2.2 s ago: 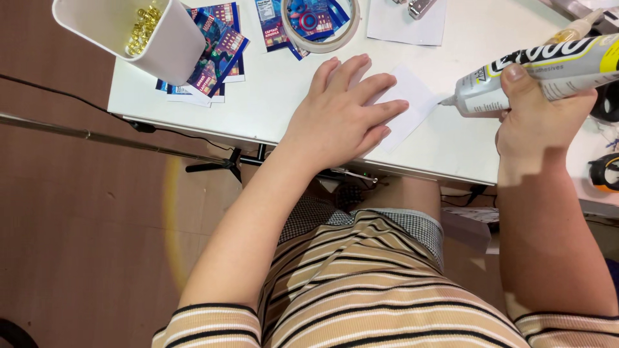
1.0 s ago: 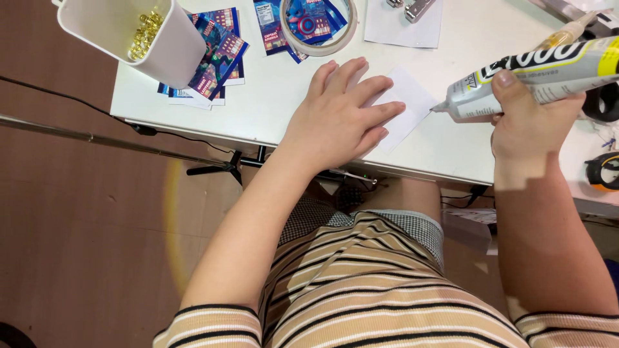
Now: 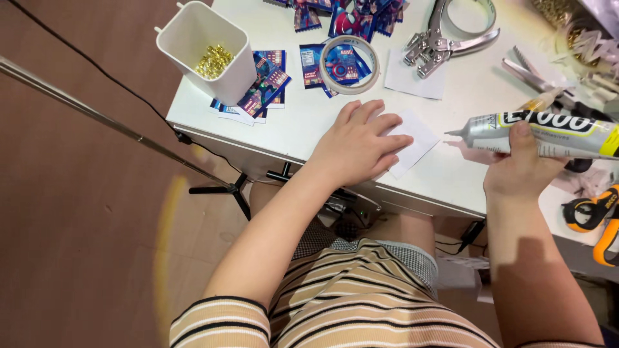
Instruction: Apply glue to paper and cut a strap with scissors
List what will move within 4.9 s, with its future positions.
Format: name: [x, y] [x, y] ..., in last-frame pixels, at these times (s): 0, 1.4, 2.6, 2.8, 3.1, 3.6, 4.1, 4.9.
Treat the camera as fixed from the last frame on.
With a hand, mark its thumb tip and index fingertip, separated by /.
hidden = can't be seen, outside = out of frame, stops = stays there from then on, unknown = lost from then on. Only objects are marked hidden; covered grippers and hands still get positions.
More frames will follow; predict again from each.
E7000 glue tube: [542, 134] [544, 123] outside [610, 128] [574, 135] [562, 143] hidden hidden
folded white paper: [411, 140] [340, 126] [343, 119] stops
left hand: [396, 158]/[408, 141] [321, 118]/[341, 109] [241, 231]/[236, 210] [193, 267]/[188, 258] [234, 229]/[229, 226] [303, 139]/[309, 132] [291, 109]/[302, 115] [299, 112]/[303, 102]
right hand: [522, 122]/[556, 114] [522, 113]/[539, 103] [617, 133]/outside [581, 127]/[602, 103] [553, 129]/[568, 122] [562, 84]/[593, 80] [467, 2]/outside outside/[483, 14]

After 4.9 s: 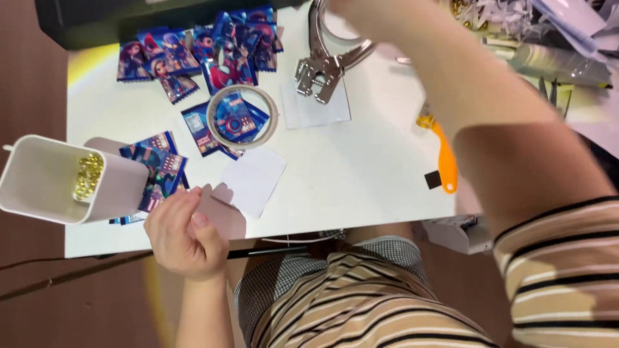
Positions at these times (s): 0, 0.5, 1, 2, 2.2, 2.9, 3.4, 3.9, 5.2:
long black strap: hidden hidden outside outside outside hidden hidden [538, 206] [357, 204]
left hand: [193, 215]/[196, 198] [201, 209]/[203, 195] [191, 223]/[202, 208] [241, 58]/[243, 35] [229, 13]/[224, 1] outside outside [375, 176]/[384, 165] [361, 258]/[365, 229]
right hand: [340, 5]/[354, 24] [336, 2]/outside outside outside outside unknown

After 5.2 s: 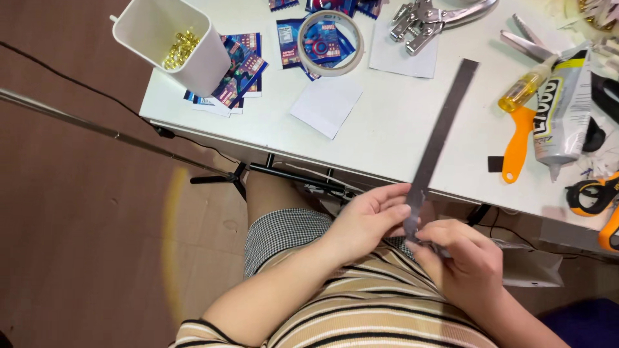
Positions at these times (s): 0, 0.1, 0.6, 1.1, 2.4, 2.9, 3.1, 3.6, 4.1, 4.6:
long black strap: [440, 135] [449, 142] [452, 152] [449, 148] [449, 139] [450, 136] [452, 135] [446, 134] stops
orange and black scissors: [602, 196] [602, 196] [602, 196] [602, 196] [616, 192] outside outside [468, 255] [429, 237] [421, 227]
left hand: [406, 210]/[416, 189] [408, 209]/[417, 190] [395, 217]/[404, 204] [400, 218]/[402, 200] [379, 198]/[380, 197] [381, 200]/[383, 199] [381, 199]/[384, 196] [379, 187]/[379, 190] [381, 179]/[376, 187] [382, 178]/[376, 187]
right hand: [411, 242]/[422, 239] [406, 245]/[416, 239] [406, 246]/[408, 232] [414, 215]/[413, 219] [612, 196]/outside outside outside [489, 309]/[440, 232] [430, 272]/[403, 224] [424, 257]/[398, 207]

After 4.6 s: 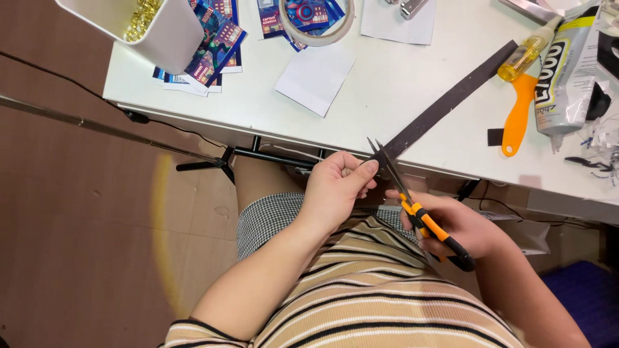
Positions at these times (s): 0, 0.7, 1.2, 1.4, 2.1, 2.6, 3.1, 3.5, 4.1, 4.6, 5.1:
long black strap: [441, 106] [444, 105] [444, 106] [443, 105] [452, 99] [452, 99] [452, 99] [455, 102] [451, 103] [449, 104] [438, 114]
orange and black scissors: [416, 210] [420, 203] [414, 204] [412, 204] [411, 207] [413, 213] [486, 210] [461, 208] [453, 204] [444, 204] [469, 161]
short folded black strap piece: hidden hidden hidden hidden [361, 157] [256, 99] stops
left hand: [374, 161]/[368, 171] [373, 166]/[371, 173] [374, 167]/[371, 172] [373, 167]/[371, 172] [358, 161]/[357, 158] [246, 102]/[238, 86] [364, 139]/[384, 139] [402, 161]/[404, 158] [412, 152]/[387, 140] [404, 162]/[399, 157] [380, 168]/[387, 163]
right hand: [419, 241]/[392, 191] [432, 245]/[390, 196] [420, 239]/[389, 187] [416, 238]/[387, 189] [409, 238]/[387, 190] [406, 249]/[387, 197] [511, 278]/[449, 197] [480, 267]/[434, 196] [457, 261]/[427, 193] [438, 252]/[423, 191] [482, 209]/[474, 149]

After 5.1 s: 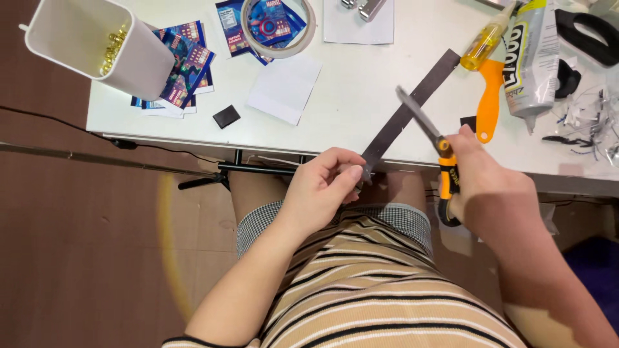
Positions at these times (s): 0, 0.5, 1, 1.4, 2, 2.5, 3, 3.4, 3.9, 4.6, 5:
long black strap: [408, 112] [406, 114] [406, 112] [407, 112] [408, 113] [418, 106] [426, 92] [417, 98] [410, 95] [403, 105] [413, 124]
orange and black scissors: [445, 155] [439, 163] [494, 152] [507, 106] [463, 107] [424, 119] [391, 125] [432, 153] [414, 225] [431, 216] [468, 159]
small black square piece: [468, 123] [469, 123] [471, 125] [471, 125] [448, 136] [404, 164] [378, 165] [368, 160] [358, 155] [348, 165] [372, 200]
orange plastic scraper: [488, 99] [488, 99] [488, 99] [488, 99] [484, 82] [464, 116] stops
left hand: [356, 171]/[364, 166] [353, 177]/[356, 163] [351, 175]/[354, 163] [351, 174]/[348, 161] [352, 182]/[351, 173] [366, 172]/[368, 164] [373, 171]/[372, 161] [359, 163]/[359, 156] [349, 157]/[352, 147] [338, 166]/[343, 157] [362, 200]/[361, 194]
right hand: [468, 200]/[453, 142] [454, 201]/[446, 151] [474, 186]/[479, 144] [473, 138]/[501, 107] [448, 147]/[469, 97] [420, 159]/[408, 123] [389, 158]/[383, 124] [405, 201]/[410, 146] [427, 279]/[393, 219] [438, 265]/[408, 209] [428, 184]/[454, 145]

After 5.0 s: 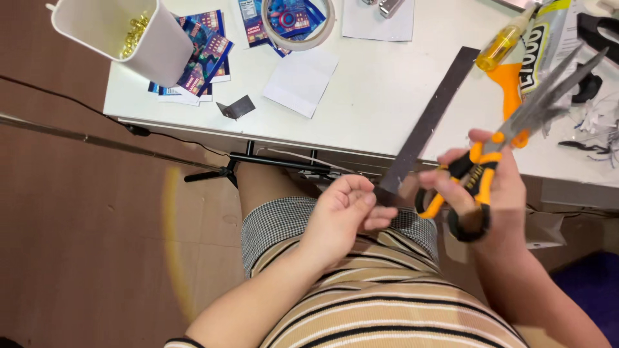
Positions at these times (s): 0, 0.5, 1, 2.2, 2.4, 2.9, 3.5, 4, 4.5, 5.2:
long black strap: [427, 121] [410, 153] [401, 189] [409, 154] [403, 148] [392, 140] [395, 132] [399, 140] [398, 133] [418, 123]
orange and black scissors: [484, 157] [456, 160] [445, 208] [469, 127] [451, 117] [430, 124] [440, 129] [445, 123] [443, 109] [514, 135]
small black square piece: [383, 195] [383, 186] [387, 161] [341, 152] [336, 152] [330, 141] [340, 124] [334, 150] [336, 145] [350, 136]
left hand: [372, 195]/[372, 189] [371, 186]/[376, 185] [385, 156]/[384, 148] [334, 165]/[336, 140] [332, 165]/[331, 140] [331, 156]/[321, 132] [338, 144]/[321, 121] [340, 153]/[325, 157] [334, 146]/[330, 149] [339, 138]/[343, 128]
right hand: [441, 180]/[469, 142] [420, 190]/[443, 141] [416, 235]/[431, 189] [472, 153]/[453, 127] [464, 135]/[439, 105] [472, 145]/[421, 98] [482, 141]/[426, 109] [486, 135]/[430, 103] [476, 127]/[430, 91] [474, 132]/[510, 105]

